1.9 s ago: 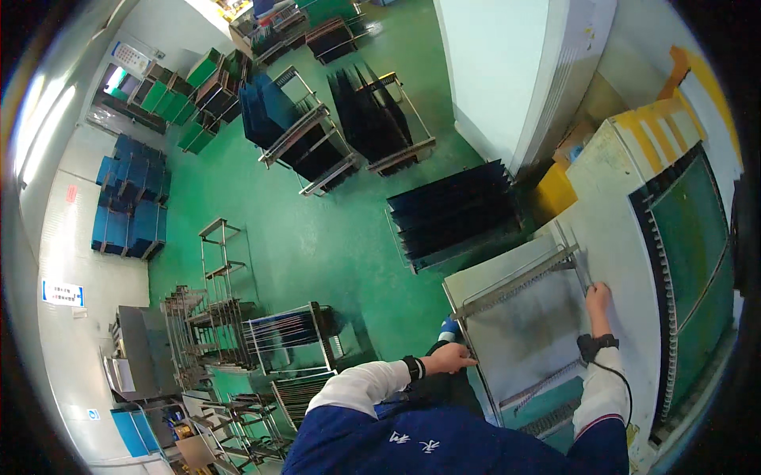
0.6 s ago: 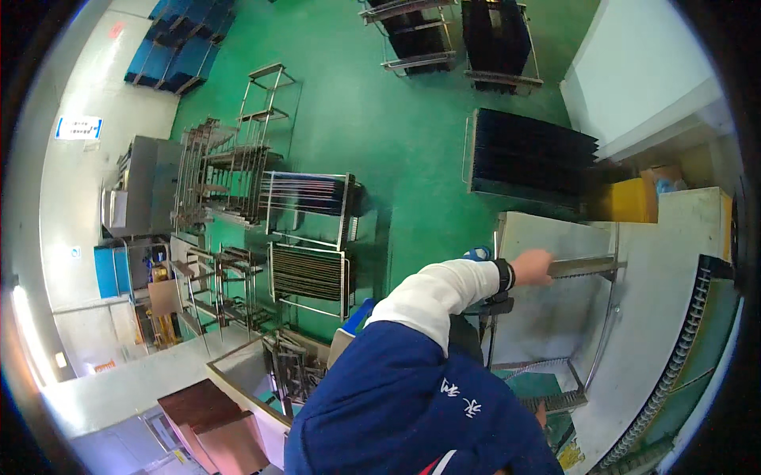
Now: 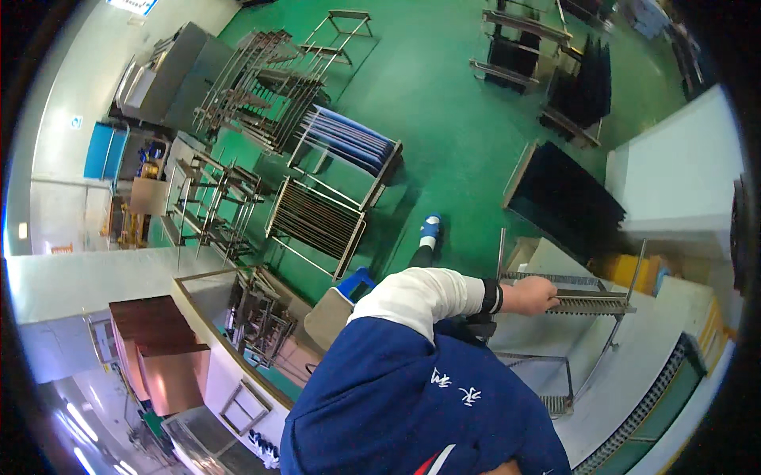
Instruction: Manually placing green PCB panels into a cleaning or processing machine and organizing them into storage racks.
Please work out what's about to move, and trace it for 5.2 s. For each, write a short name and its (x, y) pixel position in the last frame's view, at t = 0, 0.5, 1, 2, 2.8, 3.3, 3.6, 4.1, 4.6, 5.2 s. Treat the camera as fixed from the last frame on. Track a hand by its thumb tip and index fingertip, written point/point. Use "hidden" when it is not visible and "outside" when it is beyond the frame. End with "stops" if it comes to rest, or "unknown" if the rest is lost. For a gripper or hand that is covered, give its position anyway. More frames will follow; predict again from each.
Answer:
empty metal slotted rack: (553, 350) (498, 186) (407, 70) outside outside outside (319, 2) outside (322, 2) (326, 4)
left hand: (556, 302)/(544, 301) (470, 160)/(464, 169) (352, 101)/(352, 117) (331, 25)/(333, 35) (307, 8)/(311, 14) (318, 16)/(321, 15) (320, 22)/(324, 21) (333, 21)/(337, 21) (320, 36)/(321, 34) (329, 32)/(333, 32)
right hand: (534, 392)/(537, 389) (566, 285)/(569, 284) (516, 105)/(527, 109) (445, 6)/(453, 6) outside outside (347, 4)/(352, 2) outside outside (356, 1)/outside

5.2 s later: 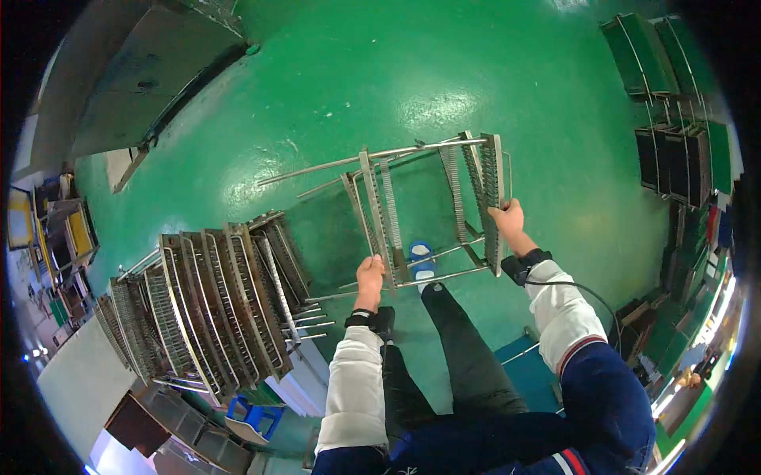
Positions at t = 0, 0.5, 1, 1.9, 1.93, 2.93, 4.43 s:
empty metal slotted rack: (434, 214) (419, 222) (398, 261) hidden hidden hidden hidden
left hand: (378, 256)/(382, 262) (383, 285)/(380, 282) (394, 348)/(394, 344) (364, 458)/(365, 454) (364, 459)/(366, 454) (379, 472)/(380, 468) (271, 435)/(273, 432)
right hand: (489, 210)/(505, 210) (494, 213)/(503, 197) (505, 281)/(510, 278) (330, 383)/(332, 379) (325, 380)/(326, 378) (300, 435)/(300, 434) (262, 416)/(263, 411)

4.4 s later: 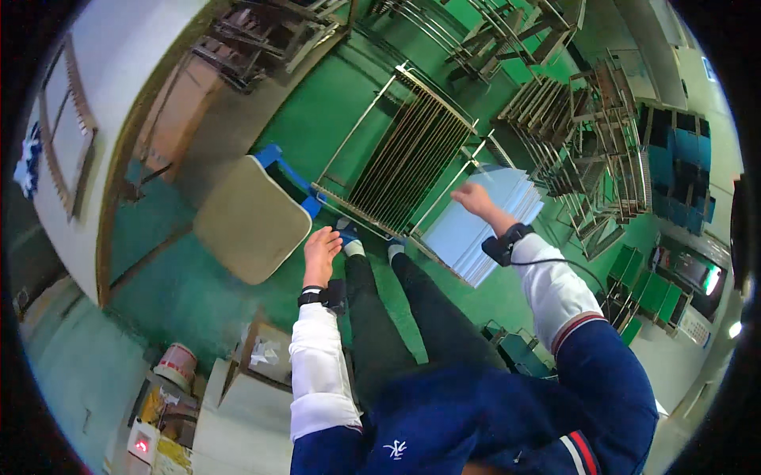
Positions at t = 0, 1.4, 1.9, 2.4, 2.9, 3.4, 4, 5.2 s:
metal rack of green PCB panels: (402, 157) (394, 154) (400, 154) (448, 188) (452, 250) (441, 271) (323, 366) (308, 405)
left hand: (328, 228)/(330, 227) (345, 211)/(344, 217) (350, 216)/(345, 222) (358, 207)/(349, 202) (362, 267)/(328, 258) (362, 344)/(319, 332) (333, 448)/(327, 442) (370, 443)/(380, 432)
right hand: (453, 194)/(459, 193) (440, 98)/(452, 94) (453, 106)/(464, 102) (567, 186)/(578, 194) (575, 204)/(575, 216) (573, 200)/(572, 209) (288, 314)/(299, 292) (268, 440)/(258, 439)

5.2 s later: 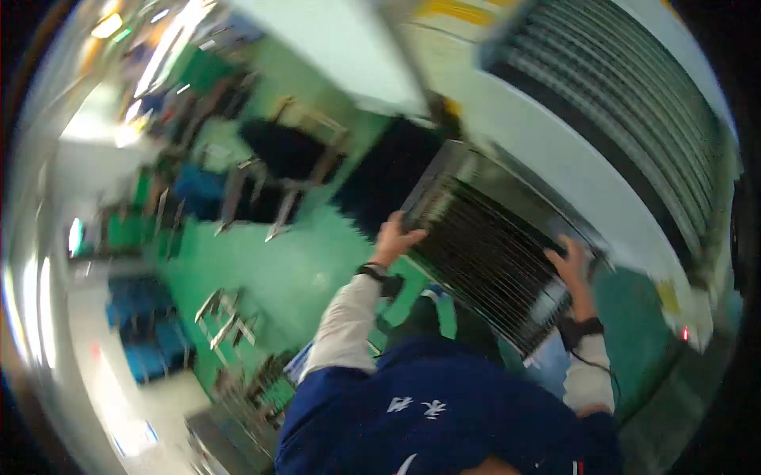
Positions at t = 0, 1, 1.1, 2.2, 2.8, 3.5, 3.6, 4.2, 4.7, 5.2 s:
green PCB panel: hidden hidden hidden (593, 158) (612, 169) (637, 97) (645, 94) (640, 58) (638, 44) (594, 15)
green PCB panel: hidden hidden hidden (674, 121) (650, 199) (694, 175) (695, 174) (701, 139) (694, 118) (692, 112)
left hand: (424, 234)/(409, 214) (431, 228)/(403, 207) (432, 228)/(404, 207) (437, 210)/(429, 194) (477, 201)/(480, 216) (543, 131)/(537, 116) (563, 144)/(564, 115) (583, 101)/(587, 73) (584, 82)/(587, 58) (440, 156)/(439, 150)
right hand: (549, 253)/(563, 238) (554, 234)/(556, 231) (554, 233)/(557, 230) (647, 223)/(646, 212) (649, 190)/(636, 193) (643, 222)/(666, 212) (639, 220)/(664, 211) (660, 181)/(682, 175) (665, 162)/(685, 155) (634, 174)/(630, 161)

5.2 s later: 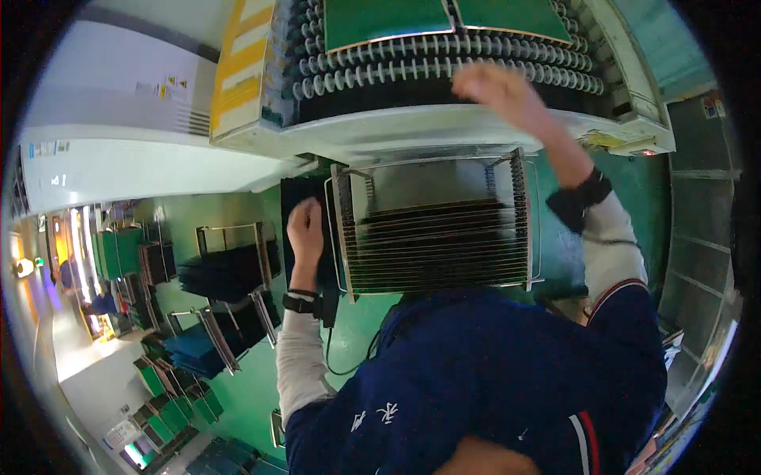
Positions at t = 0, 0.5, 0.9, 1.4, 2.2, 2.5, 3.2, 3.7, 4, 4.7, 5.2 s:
green PCB panel: hidden hidden hidden hidden (437, 135) (407, 201) (386, 218) (391, 219) (390, 215) (391, 197) (385, 195)
green PCB panel: hidden hidden hidden hidden (421, 43) (448, 107) (436, 154) (456, 194) (453, 199) (466, 197) (506, 145)
left hand: (318, 211)/(315, 206) (351, 260)/(345, 263) (358, 247)/(348, 251) (361, 240)/(348, 244) (369, 237)/(371, 232) (391, 269)/(397, 258) (386, 284)/(386, 270) (381, 273)/(385, 257) (372, 271)/(375, 255) (355, 274)/(360, 259) (343, 245)/(349, 235)
right hand: (467, 90)/(458, 79) (449, 208)/(456, 200) (460, 194)/(464, 188) (467, 183)/(470, 180) (521, 131)/(522, 127) (488, 153)/(477, 157) (487, 187)/(472, 182) (503, 246)/(480, 231) (503, 240)/(485, 231) (505, 245)/(495, 237) (546, 224)/(534, 218)

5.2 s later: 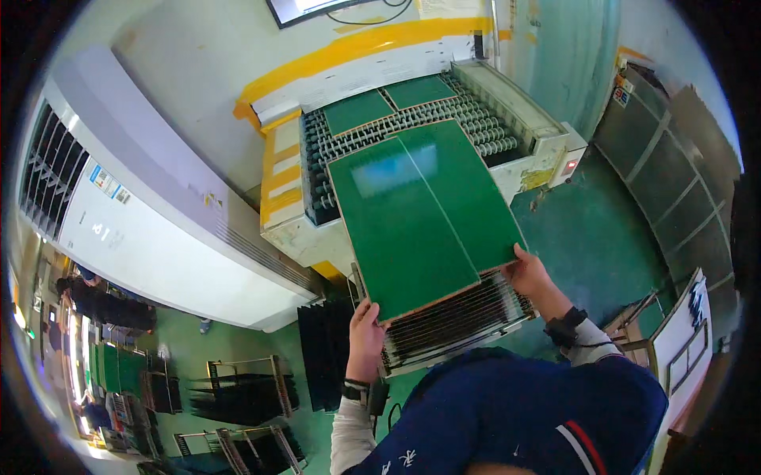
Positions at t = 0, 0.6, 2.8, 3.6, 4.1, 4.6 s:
green PCB panel: (402, 228) (405, 181) (369, 179) stops
green PCB panel: (464, 196) (467, 162) (457, 135) (448, 129) stops
left hand: (374, 305)/(378, 296) (364, 256)/(365, 251) (351, 279)/(355, 275) (380, 356)/(379, 355) (387, 355)/(384, 358) (394, 359)/(385, 359)
right hand: (518, 245)/(508, 247) (515, 205)/(509, 207) (506, 173)/(499, 174) (457, 282)/(456, 272) (456, 287)/(454, 276) (453, 282)/(450, 273)

